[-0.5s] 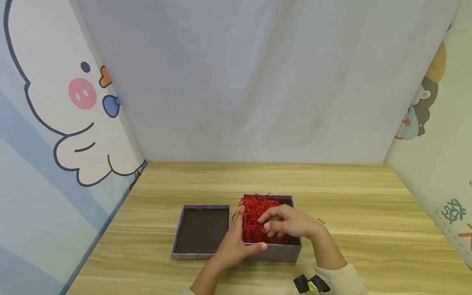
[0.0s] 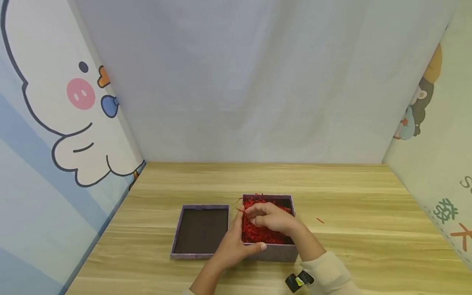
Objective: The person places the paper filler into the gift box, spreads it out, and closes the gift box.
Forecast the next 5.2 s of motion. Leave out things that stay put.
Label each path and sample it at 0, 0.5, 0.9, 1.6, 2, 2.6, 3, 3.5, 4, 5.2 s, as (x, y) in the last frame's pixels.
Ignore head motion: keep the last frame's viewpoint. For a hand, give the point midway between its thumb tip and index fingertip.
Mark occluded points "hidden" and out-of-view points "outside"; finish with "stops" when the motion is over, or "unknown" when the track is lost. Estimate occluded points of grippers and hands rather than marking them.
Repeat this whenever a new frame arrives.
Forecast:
red shredded paper filler: (264, 225) (264, 224) (263, 226) (264, 222) (267, 214) (268, 217) (271, 224) stops
left hand: (250, 218) (249, 218) (249, 218) (249, 218) (248, 219) (249, 219) (241, 228) (208, 230) (185, 227) (185, 236)
right hand: (245, 213) (252, 200) (247, 203) (251, 200) (245, 222) (246, 217) (257, 215) (238, 230) (212, 238) (220, 239)

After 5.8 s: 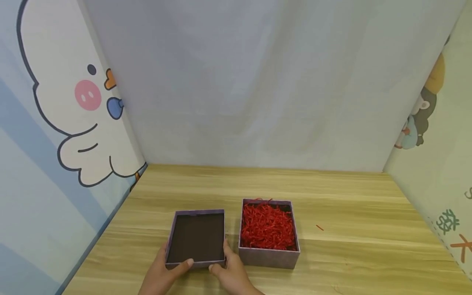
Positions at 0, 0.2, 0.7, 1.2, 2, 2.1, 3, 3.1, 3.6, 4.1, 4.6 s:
purple gift box lid with bow: (197, 238) (197, 232) (208, 217) (232, 208) (257, 205) (258, 204) (265, 210) (266, 211) (269, 219) (266, 216) (272, 220)
left hand: (180, 242) (180, 237) (192, 226) (211, 217) (233, 209) (235, 208) (237, 210) (237, 210) (249, 221) (255, 226) (259, 228)
right hand: (217, 245) (218, 240) (231, 225) (254, 218) (276, 211) (277, 210) (289, 209) (289, 209) (279, 219) (270, 227) (277, 229)

